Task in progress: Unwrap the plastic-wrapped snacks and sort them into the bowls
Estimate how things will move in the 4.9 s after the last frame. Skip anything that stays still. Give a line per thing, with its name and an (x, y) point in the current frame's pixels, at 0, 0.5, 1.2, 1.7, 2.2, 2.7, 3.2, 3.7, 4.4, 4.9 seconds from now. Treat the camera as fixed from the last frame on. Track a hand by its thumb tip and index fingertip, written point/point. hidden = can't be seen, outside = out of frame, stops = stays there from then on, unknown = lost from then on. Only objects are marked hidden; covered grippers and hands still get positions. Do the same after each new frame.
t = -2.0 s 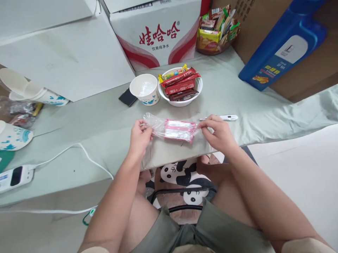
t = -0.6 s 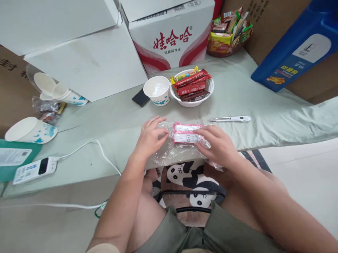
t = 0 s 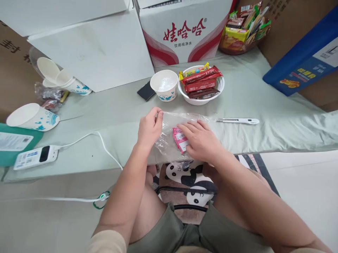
clear plastic wrap sheet: (177, 137) (175, 139) (179, 148) (179, 150) (176, 144) (174, 145) (175, 144) (180, 126) (184, 132) (186, 134)
pink snack packets: (181, 139) (186, 147) (195, 82) (198, 81) stops
left hand: (161, 112)/(163, 117) (154, 113)/(156, 117) (152, 116)/(156, 121) (152, 118)/(155, 122) (156, 116)/(158, 119) (148, 115)/(150, 118) (147, 114)/(146, 110) (160, 115)/(156, 115) (154, 116)/(149, 113) (153, 118)/(149, 118)
right hand: (189, 142)/(177, 127) (194, 148)/(188, 143) (196, 81)/(194, 59) (201, 84)/(203, 71) (196, 131)/(198, 113) (204, 122)/(198, 128) (200, 126)/(201, 122) (205, 123)/(206, 117) (226, 111)/(221, 116) (225, 120)/(227, 123)

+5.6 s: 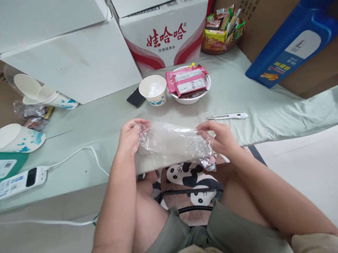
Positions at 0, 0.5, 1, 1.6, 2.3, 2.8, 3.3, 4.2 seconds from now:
clear plastic wrap sheet: (175, 142) (179, 134) (174, 138) (168, 148) (178, 143) (190, 144) (180, 129) (182, 134)
left hand: (144, 123)/(144, 123) (142, 120)/(140, 122) (149, 129)/(146, 122) (154, 132)/(152, 117) (169, 129)/(169, 127) (172, 127)/(173, 132) (179, 133)/(175, 127) (172, 128)/(169, 126)
right hand: (199, 132)/(197, 132) (214, 117)/(214, 116) (206, 129)/(204, 126) (174, 151)/(172, 145) (183, 126)/(182, 123) (201, 123)/(197, 134) (187, 128)/(192, 122) (199, 127)/(194, 136)

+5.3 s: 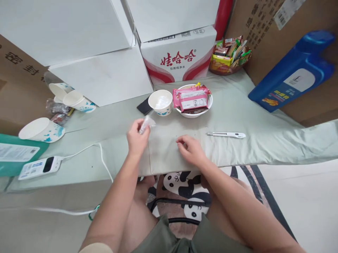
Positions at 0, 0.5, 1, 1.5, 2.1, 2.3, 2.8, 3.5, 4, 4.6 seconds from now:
clear plastic wrap sheet: (146, 124) (163, 97) hidden hidden hidden hidden hidden hidden hidden hidden
pink snack packets: (192, 99) (192, 99) (192, 99) (196, 99) (205, 93) (206, 92) (216, 91) (232, 89) (247, 89) (255, 97)
white bowl of red snack bars: (193, 105) (193, 105) (193, 105) (195, 100) (201, 95) (199, 96) (206, 93) (218, 90) (222, 85) (220, 91)
left hand: (148, 124)/(147, 122) (160, 103)/(163, 101) unknown
right hand: (180, 143)/(176, 144) (163, 146)/(159, 148) (166, 139)/(162, 141) (188, 122)/(187, 113) (201, 114)/(208, 101) (204, 112)/(211, 100) (208, 111)/(214, 100) (224, 104)/(232, 92) (246, 98)/(259, 91) (245, 103)/(272, 94)

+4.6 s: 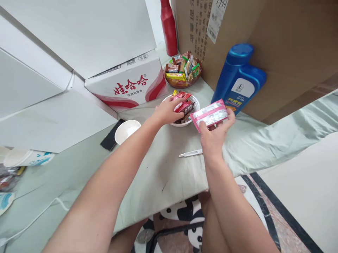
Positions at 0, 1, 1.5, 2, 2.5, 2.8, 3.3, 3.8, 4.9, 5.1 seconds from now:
pink snack packets: (210, 115) (192, 105) (191, 104) (184, 106) (178, 99) (189, 94) (190, 81) (193, 73) hidden hidden
white bowl of red snack bars: (182, 110) (179, 110) (181, 109) (182, 110) (179, 106) (186, 101) (187, 89) (184, 80) (191, 84) (191, 84)
left hand: (182, 115)/(185, 99) (182, 106)/(185, 102) (182, 112)/(182, 113) (182, 119)/(181, 100) (179, 114)/(186, 97) (192, 109)/(201, 94) (193, 95)/(200, 78) (195, 91)/(190, 65) (52, 219)/(41, 238) (22, 229)/(18, 249)
right hand: (203, 123)/(225, 109) (186, 123)/(189, 106) (191, 123)/(200, 103) (189, 126)/(198, 105) (191, 128)/(199, 109) (192, 126)/(201, 108) (195, 125)/(202, 110) (193, 123)/(201, 107) (104, 199)/(114, 202) (60, 207)/(67, 207)

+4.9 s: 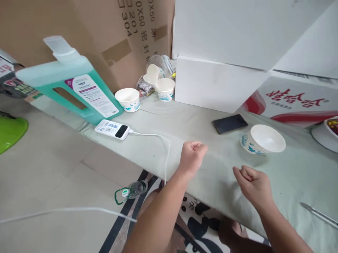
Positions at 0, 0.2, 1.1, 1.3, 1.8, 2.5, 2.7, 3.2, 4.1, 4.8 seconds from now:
paper cup with teal print: (154, 73) (154, 73) (157, 74) (158, 69) (143, 40) outside (329, 178) outside outside outside
clear plastic bowl: (158, 67) (158, 67) (158, 69) (157, 67) (140, 42) outside (316, 170) (305, 158) stops
left hand: (207, 148)/(192, 153) (184, 136)/(174, 146) (169, 121)/(160, 134) (166, 121)/(157, 133) (165, 124)/(157, 134) (229, 143)/(212, 150) (256, 150)/(239, 153) (268, 158)/(249, 159) (268, 162)/(252, 163) (249, 156)/(231, 158)
right hand: (235, 167)/(255, 181) (205, 143)/(221, 149) (158, 77)/(162, 78) (159, 74)/(164, 76) (149, 61)/(150, 38) outside outside outside outside (326, 191)/(336, 179)

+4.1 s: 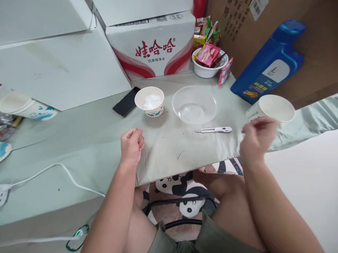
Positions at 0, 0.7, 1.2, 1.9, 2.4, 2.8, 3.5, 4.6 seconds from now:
white utility knife: (214, 130) (214, 130) (214, 135) (72, 154) (56, 167) (52, 169) (23, 175) hidden
plastic-wrapped brown and gold snacks: outside outside outside outside outside (7, 128) (22, 135) hidden
plastic-wrapped dark red snacks: outside outside outside hidden hidden hidden (25, 152) (191, 136)
left hand: (145, 131)/(133, 141) (126, 137)/(114, 149) (103, 146)/(93, 162) (38, 161)/(51, 160) (13, 170)/(24, 170) outside/(17, 177) outside unknown
right hand: (248, 127)/(257, 123) (195, 122)/(198, 109) (212, 142)/(213, 140) (54, 170)/(62, 171) outside unknown

